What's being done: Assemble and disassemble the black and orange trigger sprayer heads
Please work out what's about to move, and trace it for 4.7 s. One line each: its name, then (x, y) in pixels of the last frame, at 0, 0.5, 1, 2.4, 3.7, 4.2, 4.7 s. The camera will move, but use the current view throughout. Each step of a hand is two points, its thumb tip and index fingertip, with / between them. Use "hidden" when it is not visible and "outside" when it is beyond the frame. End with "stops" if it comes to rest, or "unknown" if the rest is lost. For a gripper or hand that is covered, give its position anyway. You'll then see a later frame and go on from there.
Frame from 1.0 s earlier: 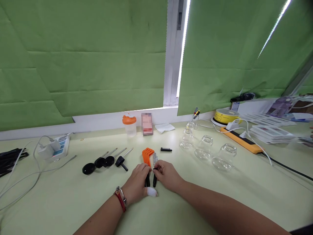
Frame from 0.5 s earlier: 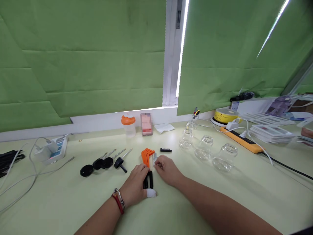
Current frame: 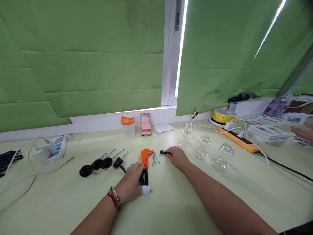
black pump cylinder: (165, 153) (169, 171) (166, 180) hidden (157, 182) (163, 182) (163, 185)
black pump cylinder: (142, 178) (143, 178) hidden (143, 171) (140, 173) stops
small metal spring: hidden (170, 168) (167, 176) (170, 166) (168, 168) (167, 169) hidden
left hand: (151, 189)/(149, 171) (153, 182)/(151, 171) (158, 189)/(166, 184) (158, 183)/(162, 186) (156, 192)/(161, 189) (159, 200)/(168, 200) (159, 205)/(170, 207)
right hand: (168, 154)/(165, 154) (175, 175)/(174, 170) (173, 185)/(167, 175) (176, 167)/(172, 166) (175, 169)/(171, 169) (174, 169)/(171, 169) (153, 173)/(150, 174)

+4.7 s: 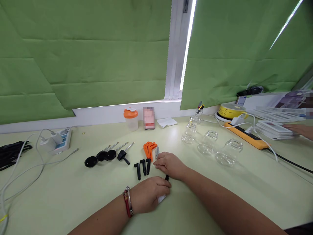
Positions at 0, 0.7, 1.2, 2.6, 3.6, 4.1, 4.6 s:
black pump cylinder: (167, 178) (164, 177) (165, 188) (159, 173) stops
small metal spring: hidden hidden hidden hidden (169, 161) (165, 167) (162, 170)
left hand: (162, 196)/(174, 199) (162, 196)/(173, 198) (161, 193)/(172, 191) (163, 176)/(163, 164) (163, 179)/(166, 176) stops
right hand: (157, 166)/(153, 167) (153, 168)/(152, 168) (155, 166)/(155, 170) (162, 172)/(158, 173) (176, 161)/(174, 160) (169, 168)/(165, 166) (165, 170)/(166, 169)

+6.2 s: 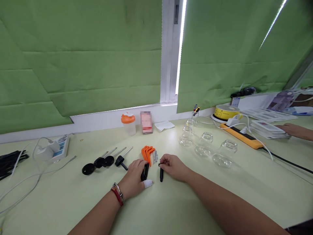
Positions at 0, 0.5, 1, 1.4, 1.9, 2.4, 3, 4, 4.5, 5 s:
black pump cylinder: (161, 174) (161, 177) (160, 178) (180, 151) stops
black pump cylinder: (146, 171) (152, 176) (155, 178) (154, 180) (155, 178) hidden hidden hidden (176, 151) (176, 151)
black pump cylinder: (142, 175) (148, 180) hidden hidden hidden hidden hidden hidden (173, 152) (173, 152)
black pump cylinder: hidden hidden hidden hidden hidden (140, 188) (165, 172) (169, 154) stops
left hand: (151, 182)/(150, 165) (160, 188)/(156, 171) (165, 185)/(157, 174) (165, 187)/(161, 170) (165, 184)/(158, 169) (135, 159)/(139, 157) (137, 159)/(140, 160) (143, 164)/(144, 162) (149, 172)/(147, 152) (174, 225)/(178, 185)
right hand: (161, 165)/(161, 165) (160, 168)/(160, 169) (161, 169)/(160, 170) (165, 161)/(160, 161) (161, 163)/(155, 163) (142, 207)/(136, 181) (168, 182)/(161, 169) (168, 159)/(163, 150) (163, 183)/(153, 163) (157, 229)/(137, 216)

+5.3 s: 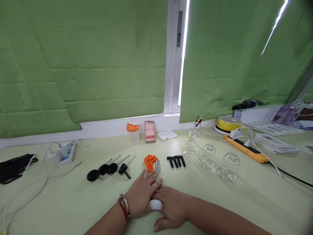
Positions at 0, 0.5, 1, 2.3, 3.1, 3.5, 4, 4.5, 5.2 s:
black sprayer head with metal nozzle: (123, 169) (127, 169) (130, 170) (132, 168) (141, 174) (144, 179) (146, 181) (147, 182) (145, 179)
orange trigger lever: (153, 161) (153, 161) (151, 161) (156, 188) (168, 169) (168, 170) stops
left hand: (160, 201)/(163, 177) (134, 169)/(134, 162) (135, 169)/(134, 161) (133, 162)/(133, 160) (145, 173)/(146, 167) (148, 180)/(149, 178) (147, 184)/(149, 180) (150, 185)/(149, 181) (154, 183)/(151, 180)
right hand: (155, 234)/(142, 205) (155, 173)/(156, 172) (155, 172)/(155, 175) (170, 191)/(169, 196) (172, 177)/(171, 179) (171, 172)/(172, 177) (172, 171)/(171, 180) (171, 172)/(170, 179) (170, 175)/(170, 181)

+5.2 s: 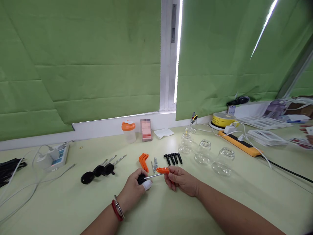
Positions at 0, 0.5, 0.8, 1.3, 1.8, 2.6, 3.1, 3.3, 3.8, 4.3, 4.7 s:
black sprayer head with metal nozzle: (142, 180) (142, 180) (145, 182) (148, 185) (150, 187) (150, 189) (151, 191) (151, 193) (154, 195) stops
orange trigger lever: (164, 170) (164, 171) (162, 178) (161, 179) (161, 180) (157, 185) (157, 186) (156, 187) (159, 193) (158, 198) (160, 197)
left hand: (151, 182)/(148, 179) (153, 183)/(148, 180) (154, 186)/(150, 182) (157, 196)/(154, 182) (159, 198)/(156, 183) (158, 201)/(156, 179) (158, 209)/(159, 188) (158, 211)/(159, 189) (161, 216)/(163, 193) (160, 220)/(165, 193) (155, 189)/(163, 191)
right hand: (167, 174)/(167, 179) (169, 173)/(166, 179) (166, 182)/(164, 184) (166, 184)/(164, 186) (167, 187)/(162, 185) (168, 192)/(171, 195) (168, 194)/(167, 198) (168, 195)/(168, 199) (170, 203)/(167, 204) (169, 206)/(165, 205) (169, 205)/(164, 204)

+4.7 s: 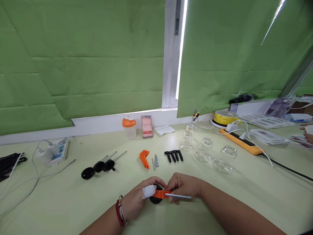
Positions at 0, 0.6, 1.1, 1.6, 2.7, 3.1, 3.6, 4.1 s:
black sprayer head with metal nozzle: (156, 195) (155, 193) (154, 192) (155, 193) (136, 168) (140, 171) (145, 175) (152, 182)
orange trigger lever: (161, 194) (161, 193) (162, 193) (162, 193) (141, 161) (144, 164) (149, 168) (157, 174)
thin metal pin: (153, 164) (153, 164) (153, 164) (153, 164) (149, 179) (147, 186) (150, 188) hidden
left hand: (156, 186)/(165, 188) (151, 178)/(163, 186) (151, 178)/(163, 186) (158, 184)/(165, 187) (136, 161)/(140, 161) (140, 163)/(143, 164) (143, 164)/(150, 166) (149, 169)/(156, 172)
right hand: (170, 202)/(165, 201) (172, 202)/(167, 200) (173, 202)/(168, 199) (171, 201)/(166, 200) (157, 175)/(154, 177) (156, 205)/(152, 207) (156, 209)/(150, 212) (153, 206)/(147, 207)

